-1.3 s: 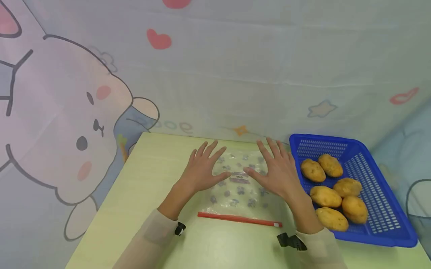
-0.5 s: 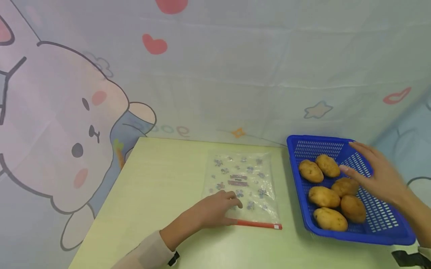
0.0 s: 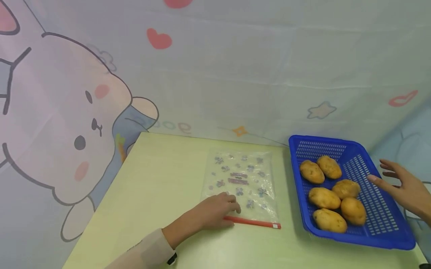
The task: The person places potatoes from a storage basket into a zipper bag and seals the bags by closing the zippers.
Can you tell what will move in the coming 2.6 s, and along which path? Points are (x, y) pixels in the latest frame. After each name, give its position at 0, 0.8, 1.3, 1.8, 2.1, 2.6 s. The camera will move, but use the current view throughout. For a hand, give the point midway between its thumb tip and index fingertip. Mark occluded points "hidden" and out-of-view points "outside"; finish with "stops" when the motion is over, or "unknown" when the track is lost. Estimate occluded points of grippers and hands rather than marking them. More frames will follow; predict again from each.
clear printed zipper bag with red seal: (240, 188) (238, 188) (235, 190) (251, 182) (258, 180) (264, 181)
left hand: (234, 213) (231, 208) (245, 197) (278, 178) (288, 175) (293, 175)
right hand: (365, 165) (370, 175) (370, 175) (370, 176) (369, 177) (324, 163)

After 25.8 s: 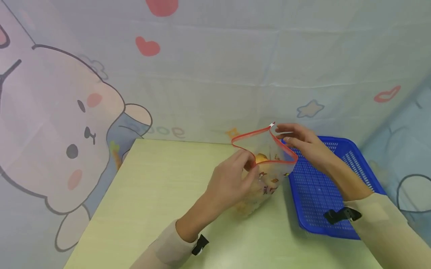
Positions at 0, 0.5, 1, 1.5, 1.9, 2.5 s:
clear printed zipper bag with red seal: (259, 173) (229, 169) (231, 172) (231, 178) (231, 179) (243, 188)
left hand: (251, 166) (197, 141) (195, 131) (254, 161) (250, 164) (222, 156)
right hand: (274, 133) (265, 144) (261, 159) (254, 168) (257, 171) (280, 178)

